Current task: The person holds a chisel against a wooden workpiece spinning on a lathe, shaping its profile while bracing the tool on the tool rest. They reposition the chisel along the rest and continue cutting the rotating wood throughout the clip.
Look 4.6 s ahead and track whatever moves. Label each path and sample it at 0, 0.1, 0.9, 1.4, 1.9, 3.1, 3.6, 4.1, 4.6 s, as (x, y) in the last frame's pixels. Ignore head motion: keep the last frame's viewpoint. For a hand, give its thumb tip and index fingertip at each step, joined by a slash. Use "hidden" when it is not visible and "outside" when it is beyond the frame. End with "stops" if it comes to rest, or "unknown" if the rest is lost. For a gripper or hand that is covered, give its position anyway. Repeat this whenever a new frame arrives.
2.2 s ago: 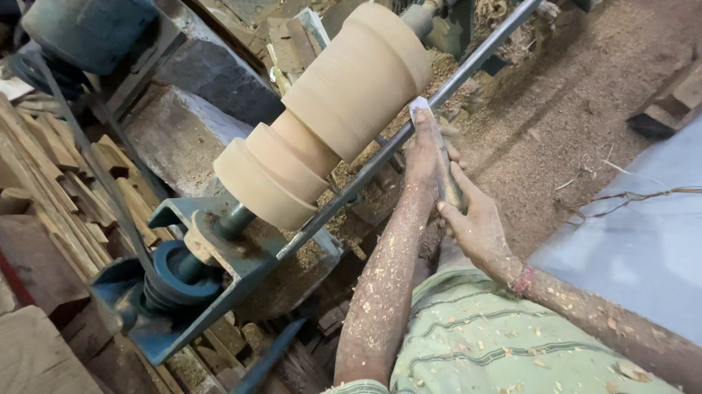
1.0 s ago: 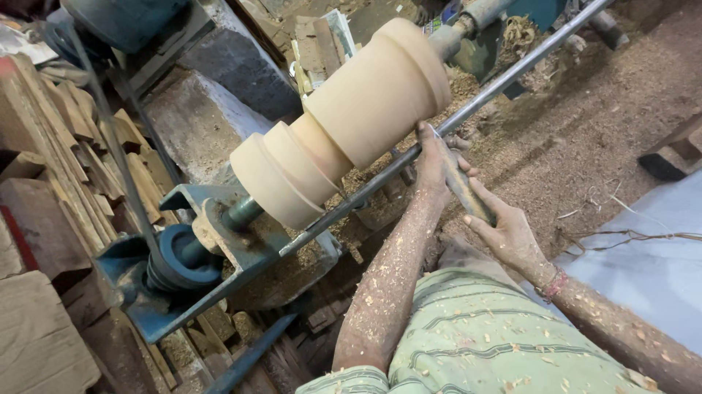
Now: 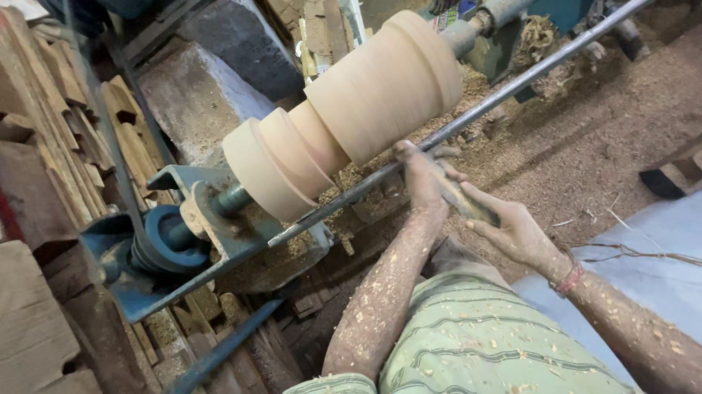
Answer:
flat metal chisel: (452, 189) (458, 188) (459, 184) (457, 182) (453, 185) (437, 203) (439, 199) (466, 185) (470, 185)
left hand: (397, 143)/(441, 148) (408, 135)/(440, 142) (425, 122)/(471, 149) (429, 116)/(469, 145) (424, 123)/(451, 134) (385, 153)/(428, 159) (381, 164)/(433, 159) (421, 142)/(460, 147) (430, 132)/(475, 153)
right hand: (470, 225)/(468, 182) (470, 226)/(471, 182) (465, 224)/(476, 183) (453, 223)/(471, 181) (452, 225)/(468, 185) (452, 240)/(453, 197) (465, 235)/(456, 191) (481, 228)/(484, 184) (481, 225)/(488, 184)

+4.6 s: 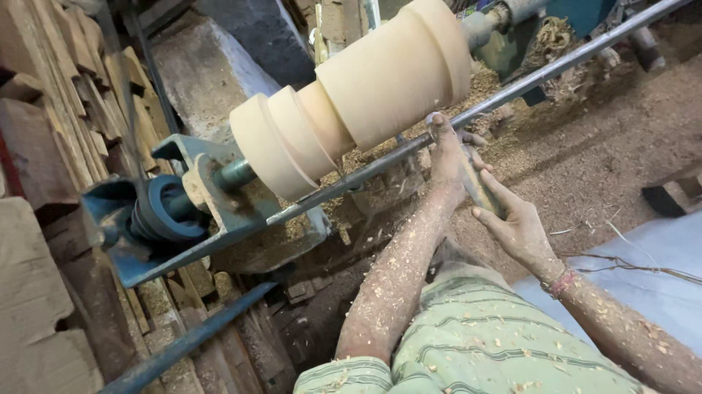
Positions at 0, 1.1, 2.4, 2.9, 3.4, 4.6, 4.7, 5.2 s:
flat metal chisel: (469, 173) (454, 177) (462, 173) (458, 174) (449, 179) (432, 188) (431, 189) (422, 193)
left hand: (434, 117)/(477, 142) (427, 117)/(461, 132) (435, 109)/(479, 143) (441, 106)/(475, 147) (437, 111)/(470, 156) (398, 132)/(437, 150) (397, 132)/(436, 151) (385, 138)/(431, 160)
right hand: (476, 212)/(487, 174) (454, 216)/(472, 176) (461, 213)/(477, 176) (448, 212)/(470, 176) (433, 222)/(462, 182) (439, 228)/(450, 188) (437, 229)/(448, 188) (429, 233)/(440, 193)

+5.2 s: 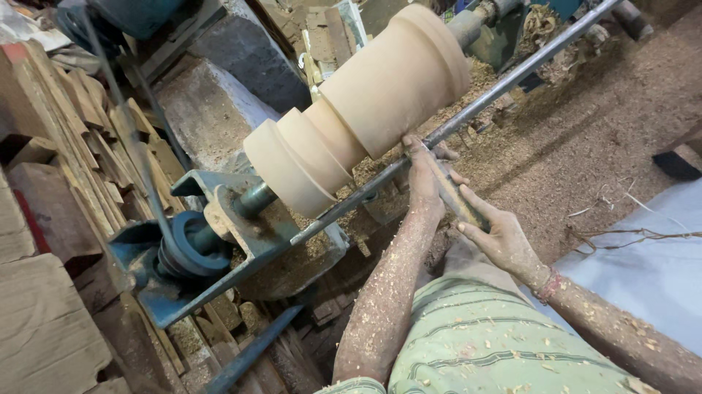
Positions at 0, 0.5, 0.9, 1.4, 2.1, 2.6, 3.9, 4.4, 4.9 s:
flat metal chisel: (448, 189) (439, 195) (434, 197) (437, 199) (440, 194) (457, 189) (440, 194) (467, 181) (480, 168)
left hand: (404, 141)/(451, 156) (395, 149)/(442, 161) (389, 154)/(434, 162) (386, 159)/(430, 164) (379, 165)/(418, 156) (413, 138)/(450, 147) (388, 156)/(426, 155) (419, 129)/(451, 134) (443, 112)/(481, 131)
right hand: (462, 228)/(466, 187) (453, 235)/(455, 192) (450, 237)/(450, 196) (455, 236)/(452, 194) (468, 223)/(453, 182) (469, 225)/(472, 185) (460, 230)/(457, 189) (480, 218)/(482, 177) (488, 205)/(497, 165)

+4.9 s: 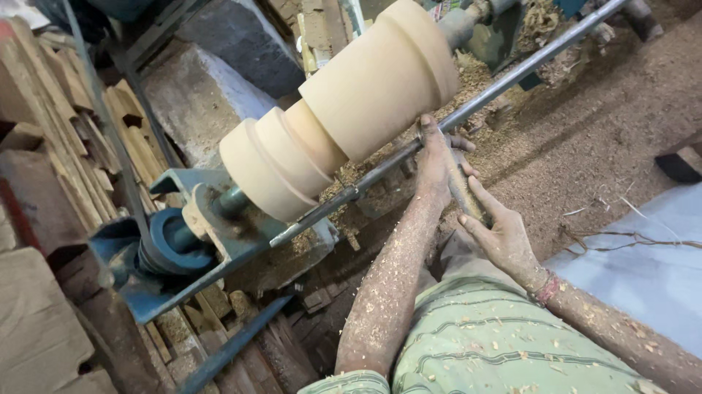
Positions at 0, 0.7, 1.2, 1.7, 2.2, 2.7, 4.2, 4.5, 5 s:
flat metal chisel: (458, 181) (456, 177) (450, 181) (458, 180) (458, 179) (451, 186) (480, 233) (504, 237) (476, 192)
left hand: (423, 121)/(464, 141) (413, 127)/(452, 138) (391, 143)/(439, 143) (423, 122)/(468, 150) (429, 116)/(466, 138) (411, 130)/(453, 150) (383, 263)/(378, 275) (409, 288)/(395, 300) (432, 177)/(463, 174)
right hand: (464, 219)/(475, 178) (470, 218)/(473, 173) (478, 216)/(469, 173) (466, 223)/(477, 182) (454, 222)/(473, 183) (461, 228)/(470, 185) (505, 261)/(500, 228) (542, 265)/(526, 227) (503, 236)/(500, 192)

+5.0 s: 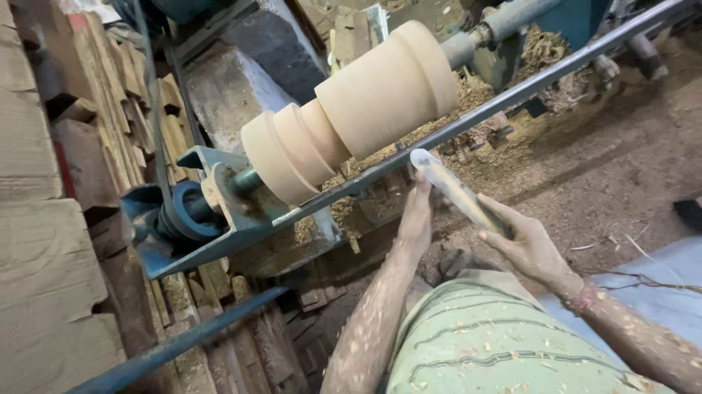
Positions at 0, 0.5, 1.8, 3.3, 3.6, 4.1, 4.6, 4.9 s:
flat metal chisel: (461, 195) (449, 185) (444, 183) (441, 192) (431, 196) (420, 200) (409, 204) (425, 196)
left hand: (419, 174)/(451, 178) (407, 139)/(456, 152) (424, 127)/(463, 159) (407, 134)/(448, 161) (390, 143)/(427, 161) (378, 153)/(421, 170) (358, 163)/(408, 176) (373, 156)/(423, 161)
right hand: (481, 238)/(484, 198) (451, 227)/(462, 191) (433, 224)/(454, 193) (443, 231)/(456, 196) (438, 233)/(447, 199) (431, 237)/(437, 200) (425, 238)/(424, 200) (443, 229)/(441, 193)

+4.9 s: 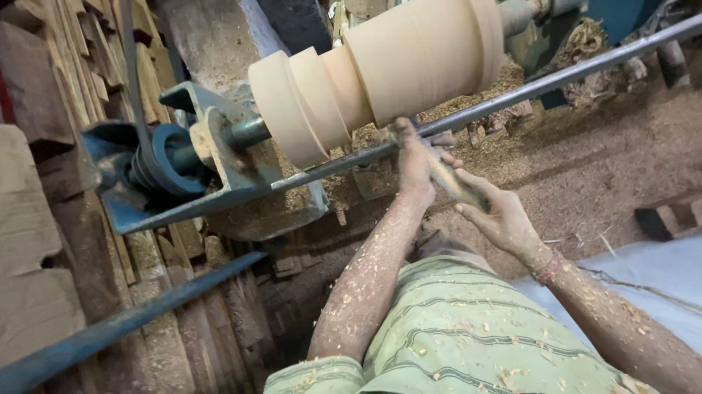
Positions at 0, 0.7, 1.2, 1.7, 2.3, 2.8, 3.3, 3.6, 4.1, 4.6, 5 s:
flat metal chisel: (444, 173) (491, 160) (474, 167) (448, 171) (475, 164) (490, 159) (498, 158) (491, 160) (474, 165) (449, 171) (435, 174)
left hand: (398, 122)/(445, 136) (462, 99)/(487, 113) (431, 112)/(465, 125) (398, 123)/(432, 128) (433, 111)/(461, 120) (452, 102)/(481, 114) (471, 96)/(496, 118) (467, 97)/(504, 134) (439, 104)/(471, 120) (408, 120)/(435, 123) (389, 127)/(428, 137)
right hand: (458, 210)/(461, 172) (491, 202)/(506, 165) (482, 203)/(493, 165) (462, 206)/(465, 167) (486, 200)/(493, 163) (498, 195)/(508, 156) (497, 196)/(512, 159) (489, 202)/(507, 166) (481, 204)/(493, 167) (462, 210)/(469, 172) (451, 211)/(453, 173)

